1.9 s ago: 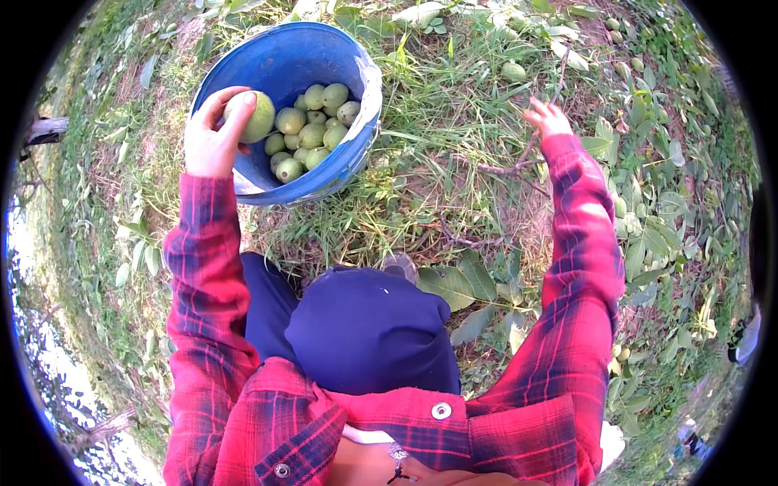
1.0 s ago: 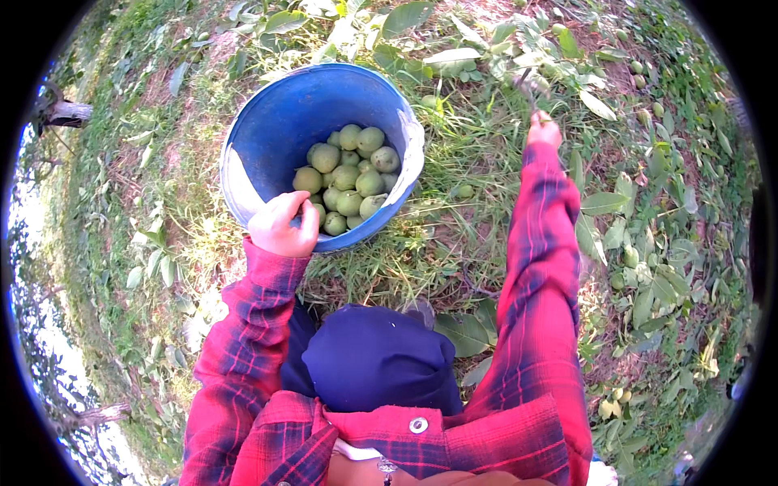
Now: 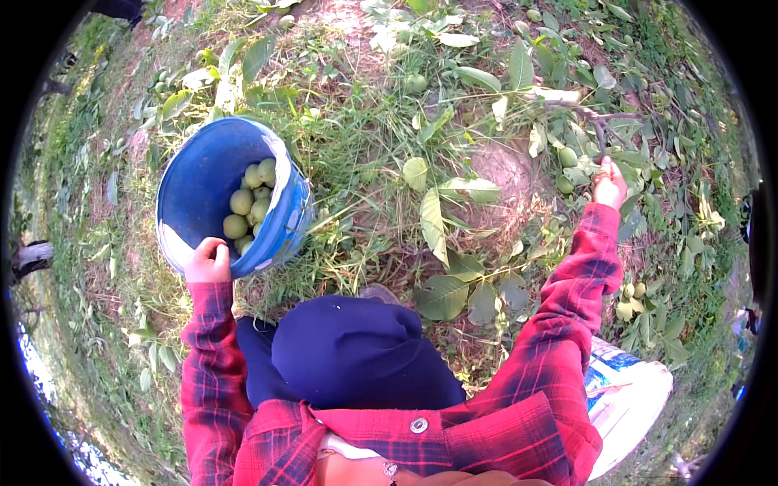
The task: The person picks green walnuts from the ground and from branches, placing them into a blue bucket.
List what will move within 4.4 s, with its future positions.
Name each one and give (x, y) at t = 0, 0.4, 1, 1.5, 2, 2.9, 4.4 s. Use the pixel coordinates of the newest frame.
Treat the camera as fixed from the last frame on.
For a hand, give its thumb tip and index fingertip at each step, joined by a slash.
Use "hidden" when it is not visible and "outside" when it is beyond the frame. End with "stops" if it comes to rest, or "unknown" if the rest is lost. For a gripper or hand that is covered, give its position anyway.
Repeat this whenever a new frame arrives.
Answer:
blue plastic bucket: (233, 198) (234, 195) (232, 200) (226, 202) (225, 205) (227, 214) (217, 208)
curved brown stick: (592, 119) (567, 135) (487, 324) (506, 90) (458, 324) (378, 291) hidden
left hand: (220, 244)/(222, 243) (221, 245)/(222, 247) (223, 242)/(224, 240) (228, 237)/(229, 237) (222, 244)/(223, 242) (232, 230)/(235, 227) (200, 235)/(198, 253)
right hand: (606, 159)/(597, 160) (561, 152)/(553, 153) (512, 324)/(507, 327) (528, 104)/(524, 108) (496, 322)/(494, 325) (503, 349)/(508, 344) (538, 265)/(535, 271)

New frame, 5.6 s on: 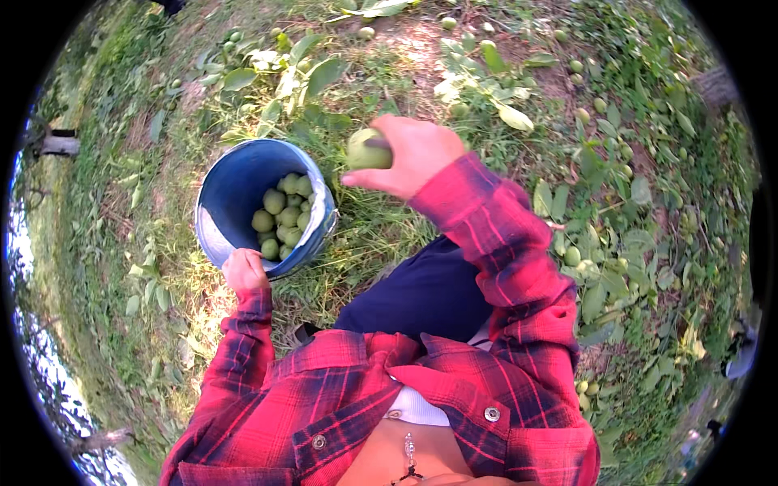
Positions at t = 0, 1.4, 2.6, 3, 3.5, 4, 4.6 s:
blue plastic bucket: (266, 209) (266, 237) (262, 230) (264, 228) (261, 231) (260, 224) (371, 117)
curved brown stick: (379, 143) (360, 137) (329, 129) (365, 134) (414, 143) (329, 208) (468, 154)
green walnut: hidden (345, 147) (296, 118) hidden hidden hidden hidden
green walnut: (459, 111) (459, 111) (459, 111) (457, 145) (375, 121) (292, 213) (292, 213)
left hand: (250, 252)/(257, 258) (256, 274)/(262, 283) (254, 272)/(261, 280) (258, 271)/(266, 280) (258, 274)/(261, 276) (207, 251)/(209, 254) (292, 100)/(291, 103)
right hand: (351, 183)/(380, 134) (349, 137)/(353, 129) (310, 134)/(314, 103) (458, 150)/(465, 140) (375, 140)/(391, 101) (321, 217)/(323, 204) (474, 185)/(480, 172)

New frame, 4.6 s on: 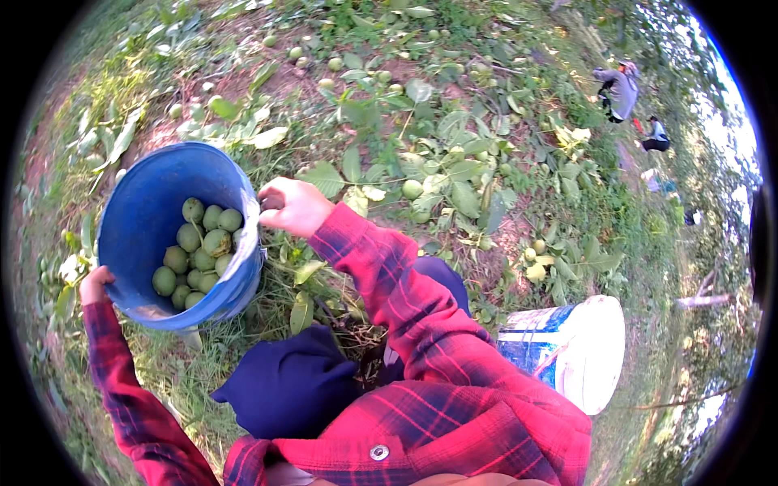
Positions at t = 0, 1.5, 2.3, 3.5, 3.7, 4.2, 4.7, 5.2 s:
blue plastic bucket: (180, 237) (185, 312) (185, 270) (185, 270) (185, 270) (179, 268) (255, 146) (329, 123)
curved brown stick: (270, 202) (480, 155) (498, 235) (462, 160) (349, 74) (147, 178) (317, 77) (422, 95)
green walnut: (412, 190) (412, 190) (412, 190) (351, 153) (272, 186) hidden hidden hidden
green walnut: hidden (468, 160) (468, 160) (452, 187) (376, 138) hidden hidden hidden
left hand: (117, 270)/(118, 274) (130, 319)/(124, 319) (222, 127)/(227, 119) (371, 152)/(348, 146) (246, 176)/(296, 177) (188, 309)/(183, 329) (189, 161)/(185, 159) (290, 110)/(282, 117)
right hand: (284, 221)/(282, 206) (488, 167)/(486, 161) (534, 253)/(526, 246) (453, 180)/(451, 187) (392, 121)/(373, 134) (197, 202)/(208, 188) (330, 124)/(334, 130) (433, 114)/(427, 119)

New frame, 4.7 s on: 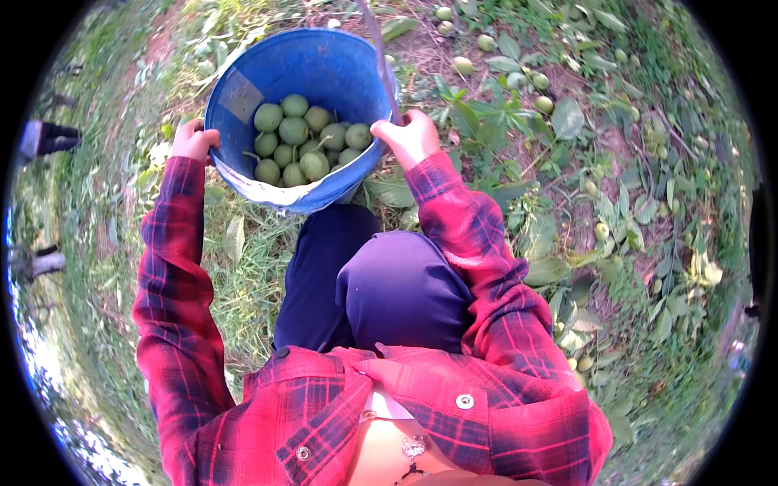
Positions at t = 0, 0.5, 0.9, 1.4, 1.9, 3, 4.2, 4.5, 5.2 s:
blue plastic bucket: (301, 119) (438, 98) (447, 97) stops
curved brown stick: (379, 55) (544, 111) (609, 273) (617, 397) (557, 273) (582, 319) (547, 311) (573, 302) (544, 192)
green walnut: hidden hidden hidden (550, 303) (545, 302) (563, 344) hidden hidden (539, 249)
green walnut: hidden hidden hidden (593, 319) (593, 319) (593, 319) (567, 335) (602, 330) (527, 245)
leafy walnut sprig: (503, 290) (503, 290) (503, 290) (503, 290) (503, 290) (503, 290) (503, 290) (520, 274) (587, 244)
left hand: (215, 138)/(216, 132) (362, 79)/(358, 82) (463, 249)/(484, 237) (426, 254)/(436, 249) (474, 253)/(495, 245) (488, 226)/(490, 238) (437, 115)/(447, 97) (517, 256)/(522, 258) (526, 238)/(534, 234)
right hand: (374, 125)/(392, 126) (545, 145)/(540, 144) (478, 332)/(476, 323) (600, 405)/(604, 405) (540, 305)/(554, 301) (556, 341)/(573, 343) (521, 344)/(540, 341) (539, 344)/(561, 340) (543, 272)/(552, 239)

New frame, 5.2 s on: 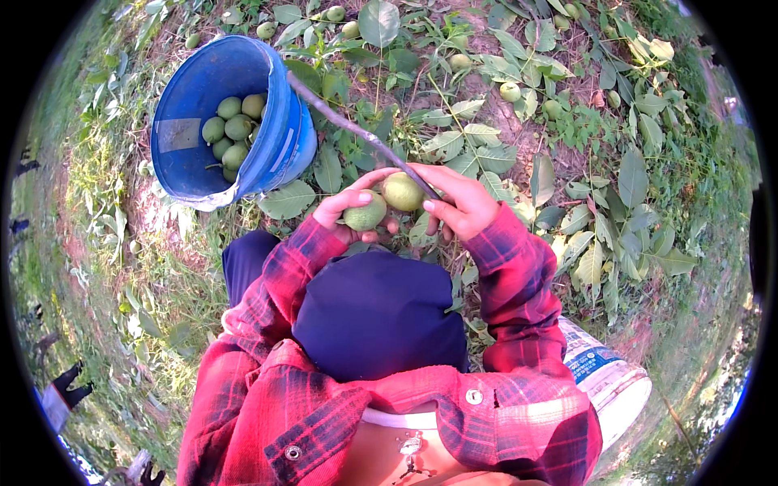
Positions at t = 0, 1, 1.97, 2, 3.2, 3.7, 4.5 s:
curved brown stick: (359, 131) hidden (451, 283) (460, 268) hidden hidden (532, 210)
green walnut: (511, 91) (508, 135) (479, 197) (479, 197) hidden hidden hidden
green walnut: (459, 62) (459, 62) (459, 62) (459, 62) hidden (434, 55) hidden
leafy walnut sprig: (462, 136) (446, 180) (393, 235) (389, 231) (412, 184) stops
left hand: (373, 195)/(401, 171) (201, 158)/(193, 139) (314, 181)/(328, 167) (323, 178)/(339, 165) (368, 146)/(376, 139) (387, 157)/(404, 153) (372, 174)/(379, 168)
right hand: (431, 209)/(412, 166) (515, 236)/(497, 220) (509, 286)/(488, 265) (521, 270)/(499, 247) (446, 72)/(445, 55) (436, 69)/(430, 40) (409, 30)/(418, 12)

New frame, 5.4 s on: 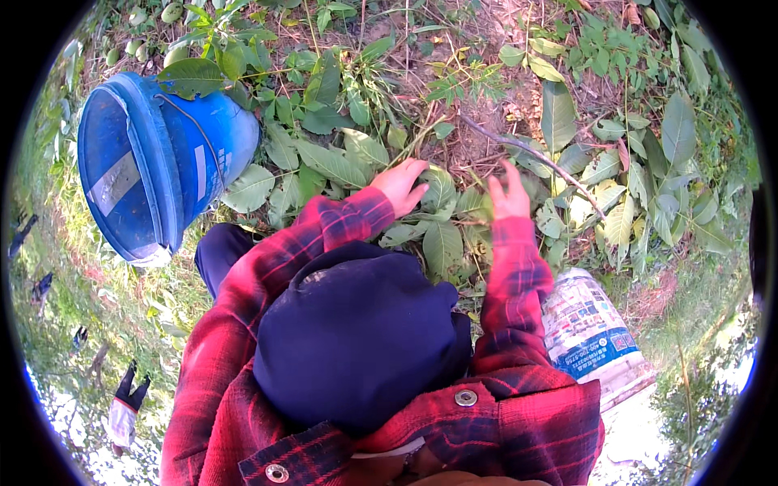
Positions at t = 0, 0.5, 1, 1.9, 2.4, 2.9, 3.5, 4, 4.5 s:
curved brown stick: (537, 156) (537, 156) (537, 156) (509, 171) (505, 189) (500, 207) stops
green walnut: hidden hidden hidden hidden (644, 199) (644, 199) (638, 211) (619, 219) (645, 417)
green walnut: hidden hidden hidden hidden (615, 200) (615, 200) (615, 200) (633, 193) (596, 456)
broad-leaved walnut sprig: (638, 164) (638, 164) (638, 164) (638, 164) (578, 119) (445, 149) stops
left hand: (423, 190)/(428, 166) (418, 213)/(438, 198) (360, 178)/(382, 141) (140, 207)/(129, 203) (146, 208)/(144, 195) (139, 217)/(136, 199) (144, 214)/(145, 193) (146, 210)/(150, 195) (148, 204)/(153, 187)
right hand: (490, 185)/(496, 165) (518, 203)/(528, 185) (502, 137)/(466, 121) (548, 203)/(556, 198) (571, 182)/(571, 181) (631, 181)/(636, 177) (643, 210)/(643, 204) (634, 193)/(629, 177) (661, 398)/(698, 366)

